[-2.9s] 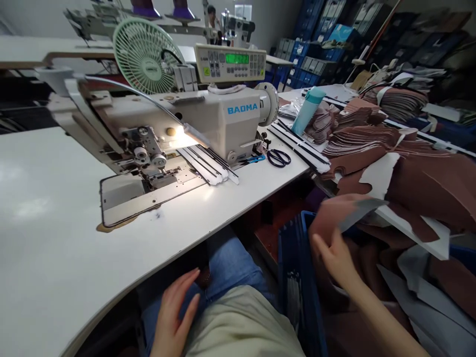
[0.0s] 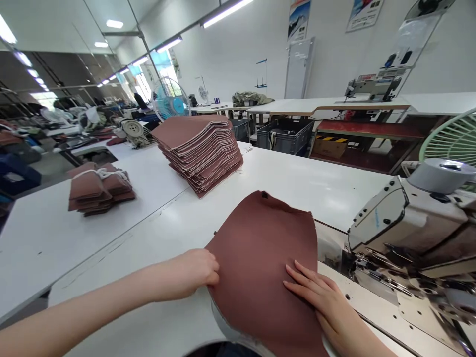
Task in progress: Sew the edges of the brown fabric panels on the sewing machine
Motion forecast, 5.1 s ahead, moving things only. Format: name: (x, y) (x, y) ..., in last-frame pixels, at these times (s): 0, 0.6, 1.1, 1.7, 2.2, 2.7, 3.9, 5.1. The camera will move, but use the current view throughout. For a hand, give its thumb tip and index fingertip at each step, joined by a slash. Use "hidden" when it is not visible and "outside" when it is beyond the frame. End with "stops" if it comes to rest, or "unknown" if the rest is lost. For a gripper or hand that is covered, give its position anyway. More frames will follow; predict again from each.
brown fabric panel: (264, 268) (257, 271) (259, 283) (271, 330) (293, 330) (286, 354) (293, 316) (305, 316)
white-backed brown panel with black zipper: (184, 129) (183, 126) (185, 175) (192, 291) (240, 278) (225, 273) (241, 278) (241, 285)
left hand: (199, 275)/(211, 295) (183, 146)/(180, 137) unknown
right hand: (311, 301)/(283, 284) (311, 304)/(283, 290) (323, 315)/(284, 287) (301, 355)/(273, 311) (285, 356)/(274, 322) outside/(275, 334) outside/(261, 336) (307, 326)/(303, 316)

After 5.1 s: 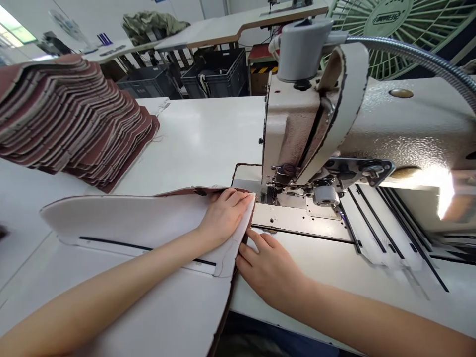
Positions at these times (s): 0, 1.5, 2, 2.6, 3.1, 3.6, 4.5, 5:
brown fabric panel: (238, 260) (212, 188) (208, 191) (213, 184) (214, 171) (218, 160) (271, 303) (267, 278)
white-backed brown panel with black zipper: (138, 288) (174, 280) (169, 289) (172, 283) (179, 262) (182, 249) (182, 233) (184, 214)
left hand: (242, 206)/(252, 196) (263, 203)/(270, 200) (264, 211)/(272, 202) (257, 215)/(271, 208) (268, 248)/(269, 236) (249, 252)/(268, 252) (246, 279)/(273, 233) (245, 252)/(274, 230)
right hand: (241, 266)/(239, 260) (268, 260)/(260, 258) (270, 271)/(264, 262) (274, 256)/(267, 252) (267, 278)/(260, 267) (265, 287)/(257, 268) (267, 264)/(260, 250) (272, 286)/(259, 252)

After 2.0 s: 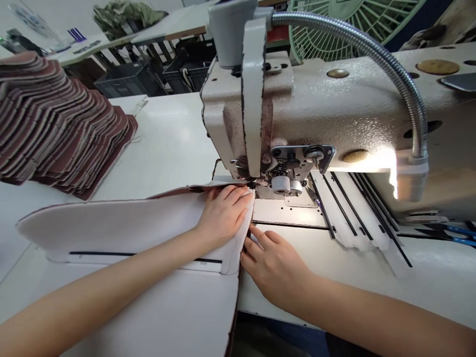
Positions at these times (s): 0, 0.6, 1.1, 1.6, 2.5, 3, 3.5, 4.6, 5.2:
brown fabric panel: (182, 190) (187, 183) (188, 170) (190, 158) (247, 296) (243, 271) (242, 254) (236, 219) (184, 111)
white-backed brown panel with black zipper: (141, 293) (144, 287) (153, 265) (154, 252) (153, 235) (155, 217) (154, 200) (153, 178) (151, 190)
left hand: (242, 206)/(251, 197) (235, 211)/(250, 202) (244, 242)/(247, 230) (225, 248)/(245, 247) (221, 275)/(250, 227) (221, 248)/(252, 224) (225, 239)/(249, 218) (227, 211)/(238, 209) (238, 202)/(241, 207)
right hand: (248, 264)/(244, 256) (253, 250)/(247, 246) (247, 271)/(241, 261) (243, 280)/(237, 263) (245, 258)/(239, 245) (250, 279)/(237, 247) (253, 264)/(241, 243) (258, 231)/(244, 211) (256, 221)/(245, 207)

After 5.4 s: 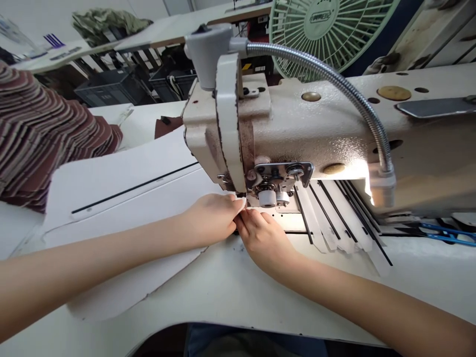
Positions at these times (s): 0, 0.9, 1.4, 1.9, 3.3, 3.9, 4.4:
brown fabric panel: (167, 127) (156, 131) (144, 134) (133, 137) (121, 162) (163, 203) (196, 204)
white-backed brown panel with black zipper: (138, 213) (153, 214) (156, 206) (158, 204) (145, 247) (127, 315) (137, 320)
left hand: (228, 216)/(234, 218) (227, 215)/(236, 216) (232, 209)/(242, 209) (233, 204)/(241, 205) (193, 250)/(206, 220) (219, 221)/(232, 201) (225, 222)/(239, 202)
right hand: (246, 227)/(238, 216) (254, 220)/(242, 217) (259, 214)/(245, 207) (252, 216)/(241, 207) (250, 224)/(234, 217) (233, 249)/(224, 244) (247, 251)/(235, 246)

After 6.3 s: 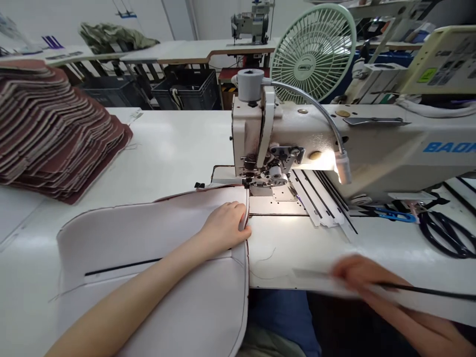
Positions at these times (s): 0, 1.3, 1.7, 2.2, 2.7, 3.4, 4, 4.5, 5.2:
brown fabric panel: (186, 193) (215, 183) (209, 186) (210, 185) (209, 184) (207, 186) (195, 189) (194, 185) (194, 182)
white-backed brown panel with black zipper: (156, 283) (177, 233) (177, 232) (178, 233) (177, 233) (176, 238) (171, 253) (174, 262) (165, 258)
white strip with black piping: (390, 287) (245, 255) (244, 255) (246, 256) (245, 257) (246, 262) (248, 268) stops
left hand: (245, 226)/(241, 225) (238, 215)/(236, 219) (235, 210)/(234, 214) (239, 214)/(236, 218) (236, 215)/(235, 219) (241, 216)/(243, 222) (243, 219)/(242, 223) (245, 214)/(245, 218) (245, 213)/(245, 217)
right hand: (330, 261)/(313, 264) (246, 235)/(237, 224) (244, 236)/(237, 225) (246, 234)/(238, 224) (246, 235)/(237, 225) (248, 232)/(240, 227) (252, 230)/(246, 233) (254, 225)/(246, 226) (252, 226)/(245, 227)

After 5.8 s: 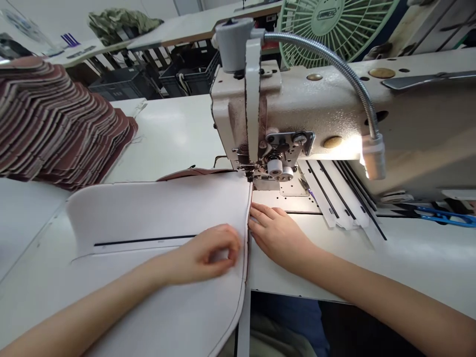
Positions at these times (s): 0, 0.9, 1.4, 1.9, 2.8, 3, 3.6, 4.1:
brown fabric panel: (190, 174) (190, 170) (194, 172) (193, 165) (188, 145) (186, 141) (189, 126) (192, 118)
white-backed brown panel with black zipper: (152, 268) (147, 266) (158, 257) (168, 242) (168, 222) (168, 217) (165, 199) (167, 185)
white strip with black piping: (245, 302) (243, 324) (237, 318) (244, 295) (246, 267) (245, 268) (242, 247) (242, 231)
left hand: (231, 257)/(228, 262) (236, 254)/(234, 263) (239, 253)/(237, 266) (245, 236)/(243, 249) (234, 259)/(252, 221) (234, 246)/(250, 216) (236, 231)/(249, 220) (237, 214)/(243, 208)
right hand: (254, 230)/(245, 224) (244, 305)/(234, 292) (247, 288)/(236, 280) (250, 275)/(239, 266) (251, 243)/(242, 233) (250, 243)/(242, 235) (250, 239)/(241, 228) (246, 234)/(241, 221)

